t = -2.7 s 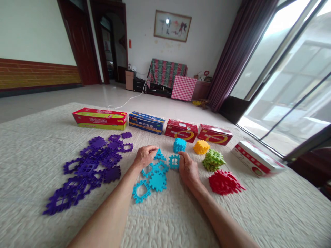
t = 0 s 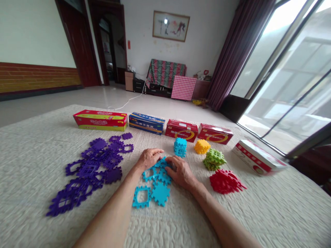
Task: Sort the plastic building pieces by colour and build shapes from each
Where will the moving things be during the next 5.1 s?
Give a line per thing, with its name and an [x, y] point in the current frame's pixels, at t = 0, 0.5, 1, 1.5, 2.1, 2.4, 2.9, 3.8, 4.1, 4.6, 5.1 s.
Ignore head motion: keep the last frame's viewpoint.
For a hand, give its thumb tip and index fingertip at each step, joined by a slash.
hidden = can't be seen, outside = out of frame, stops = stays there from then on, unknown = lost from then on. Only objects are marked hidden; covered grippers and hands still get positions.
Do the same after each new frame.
cyan patterned square piece: [164, 176] [164, 176] [164, 176] [164, 176] [164, 175] [164, 176] [178, 157] [179, 153] [179, 155] [179, 155] hidden
cyan square frame piece: [158, 181] [158, 181] [158, 181] [158, 181] [158, 181] [158, 181] [158, 181] [158, 181] [158, 181] [159, 181] [176, 157]
cyan triangle piece: hidden [169, 164] [172, 166] [173, 171] stops
left hand: [160, 154]/[164, 153] [159, 154]/[163, 152] [159, 154]/[163, 151] [159, 153]/[163, 151] [158, 151]/[160, 148] [158, 151]/[160, 148] [158, 152]/[161, 148] [158, 151]/[160, 148] [153, 146]/[154, 143] stops
right hand: [167, 168]/[165, 162] [172, 159]/[168, 159] [177, 160]/[172, 161] [175, 164]/[175, 169] [162, 180]/[163, 174] [163, 181]/[162, 171] [177, 161]/[177, 149] [179, 158]/[177, 148] [166, 169]/[161, 168] [164, 177]/[162, 178] [179, 155]/[178, 155]

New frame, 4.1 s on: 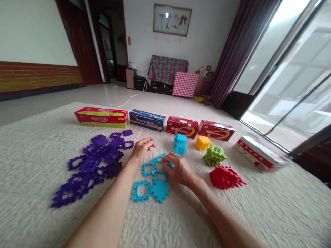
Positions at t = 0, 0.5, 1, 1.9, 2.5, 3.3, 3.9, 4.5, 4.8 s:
cyan square frame piece: [160, 176] [159, 176] [175, 153] [179, 151] [179, 152] [179, 152] hidden hidden hidden
cyan solid square piece: [160, 190] [160, 190] [160, 190] [160, 190] [160, 190] [166, 191] [178, 152] stops
right hand: [166, 164]/[161, 163] [164, 172]/[162, 173] [179, 151]/[178, 151] [183, 150]/[181, 146] [166, 186]/[157, 174] [173, 186]/[165, 185] [184, 152]/[180, 149] [185, 152]/[182, 144] [162, 170]/[149, 167]

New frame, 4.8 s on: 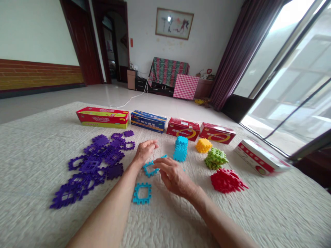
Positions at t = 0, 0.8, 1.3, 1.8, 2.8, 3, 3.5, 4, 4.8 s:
cyan square frame piece: [151, 169] [164, 160] [179, 155] [178, 157] [178, 157] [178, 157] [178, 157] hidden hidden
cyan square piece with rounded hole: [142, 194] [142, 194] [142, 194] [142, 194] [142, 194] [142, 194] [153, 180] [178, 158] [179, 160]
right hand: [164, 172]/[151, 168] [165, 167]/[160, 164] [179, 159]/[176, 156] [180, 161]/[176, 159] [167, 182]/[164, 172] [153, 203]/[146, 194] [160, 179]/[158, 181] [184, 157]/[181, 159] [186, 163]/[186, 167]

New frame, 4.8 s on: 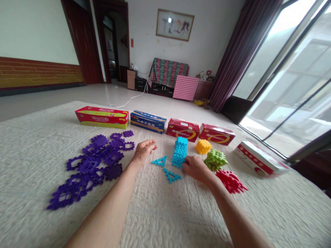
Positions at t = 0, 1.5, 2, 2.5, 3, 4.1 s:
cyan triangle piece: [171, 176] [167, 183] [164, 182] [163, 187] [164, 187] [175, 163]
right hand: [186, 164]/[185, 168] [172, 181]/[170, 180] [171, 186]/[167, 181] [170, 189]/[166, 182] [169, 183]/[165, 180] [181, 160]/[178, 157]

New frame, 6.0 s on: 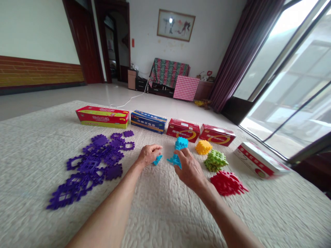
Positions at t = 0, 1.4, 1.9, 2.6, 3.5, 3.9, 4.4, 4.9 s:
cyan triangle piece: [174, 161] [179, 166] [179, 166] hidden hidden hidden hidden hidden
cyan triangle piece: [157, 160] [153, 171] [161, 176] [170, 168] [178, 167] [174, 167] [178, 168] [178, 168]
pile of purple building pieces: [92, 165] [92, 165] [92, 165] [92, 165] [92, 165] [92, 165] [99, 160] [106, 161]
left hand: [160, 150]/[163, 149] [158, 149]/[161, 146] [158, 150]/[161, 146] [158, 150]/[161, 146] [156, 148]/[160, 145] [158, 164]/[164, 162] [87, 150]/[92, 143] [98, 153]/[101, 149]
right hand: [178, 165]/[173, 154] [160, 179]/[152, 173] [164, 179]/[157, 171] [171, 171]/[166, 163] [181, 174]/[176, 161] [178, 181]/[170, 169] [168, 184]/[162, 183] [168, 183]/[162, 183]

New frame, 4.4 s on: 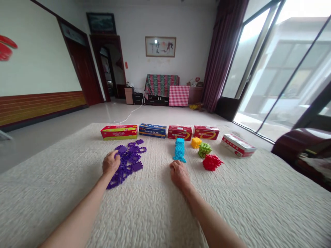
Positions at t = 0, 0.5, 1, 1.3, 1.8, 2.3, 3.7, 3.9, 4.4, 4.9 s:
pile of purple building pieces: [126, 161] [130, 162] [136, 160] [139, 162] [144, 164] [144, 164] [148, 162] [148, 161] [147, 161] [151, 160]
purple solid square piece: [137, 166] [141, 167] [157, 174] stops
left hand: [118, 155]/[119, 150] [125, 157]/[124, 154] [142, 157]/[143, 155] [127, 147]/[126, 146] [138, 150]/[138, 149] [137, 140]/[136, 139] [149, 148]/[148, 144] [139, 165]/[140, 151] [135, 188]/[137, 165] [146, 180]/[146, 161]
right hand: [174, 168]/[170, 168] [174, 167]/[170, 168] [173, 164]/[169, 165] [161, 168]/[159, 162] [162, 167]/[160, 160] [164, 163]/[162, 158] stops

